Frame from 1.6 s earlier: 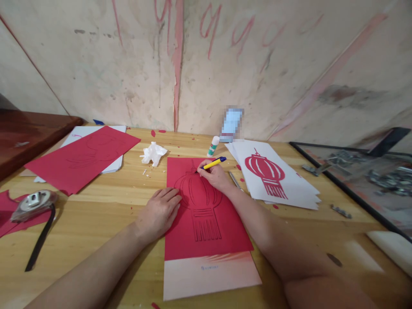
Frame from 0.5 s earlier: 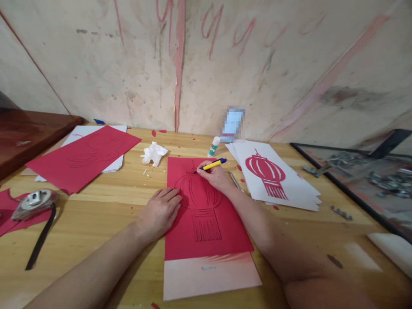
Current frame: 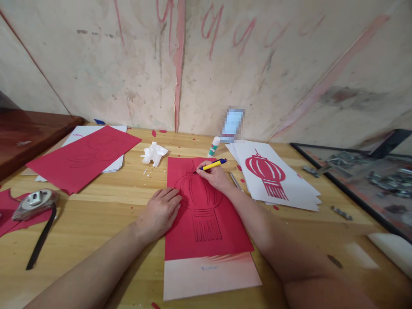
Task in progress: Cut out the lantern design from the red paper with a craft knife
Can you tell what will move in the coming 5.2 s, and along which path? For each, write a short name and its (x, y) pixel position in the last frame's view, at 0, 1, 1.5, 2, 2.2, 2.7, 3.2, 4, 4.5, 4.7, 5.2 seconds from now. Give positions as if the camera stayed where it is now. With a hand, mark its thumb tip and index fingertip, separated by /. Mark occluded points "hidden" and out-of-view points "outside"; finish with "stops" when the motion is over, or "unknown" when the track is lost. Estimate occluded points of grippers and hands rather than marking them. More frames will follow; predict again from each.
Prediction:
yellow pen with blue ends: (212, 165) (227, 155) (214, 162) (212, 163) (212, 163) (210, 163) (210, 164) (209, 164) stops
right hand: (198, 171)/(198, 171) (209, 157)/(210, 158) (199, 168)/(201, 170) (198, 168)/(200, 171) (198, 168)/(199, 171) (197, 168)/(198, 171) (196, 169)/(197, 171) (194, 170)/(196, 171) stops

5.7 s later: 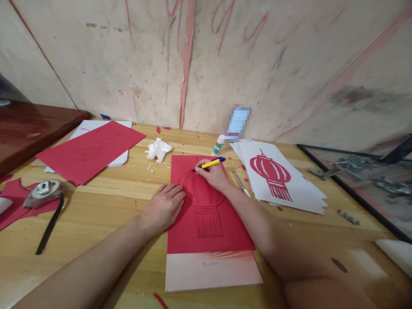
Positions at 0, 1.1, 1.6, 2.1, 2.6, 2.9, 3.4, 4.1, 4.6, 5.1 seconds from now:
yellow pen with blue ends: (210, 164) (210, 165) (210, 164) (211, 164) (227, 159) (225, 159) (223, 159) stops
right hand: (196, 169)/(197, 170) (196, 169)/(196, 170) (196, 170)/(196, 170) (196, 170)/(197, 171) (211, 162)/(213, 164) (212, 164)/(214, 167) (211, 165)/(212, 167) (211, 165)/(212, 168) (212, 164)/(213, 167) (209, 166)/(210, 169)

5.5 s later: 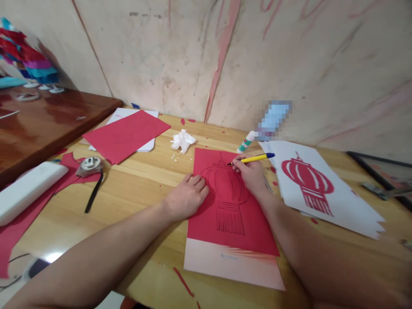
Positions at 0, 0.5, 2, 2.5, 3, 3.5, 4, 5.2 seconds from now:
yellow pen with blue ends: (252, 159) (247, 163) (148, 283) (191, 263) (284, 161) (259, 157) (256, 161) (253, 163)
left hand: (203, 194)/(204, 193) (214, 207)/(210, 204) unknown
right hand: (233, 160)/(235, 162) (232, 161)/(232, 160) outside/(110, 288) (167, 267)/(170, 232) (258, 152)/(244, 154) (238, 156)/(237, 159) (237, 163)/(239, 165) (237, 164)/(238, 167)

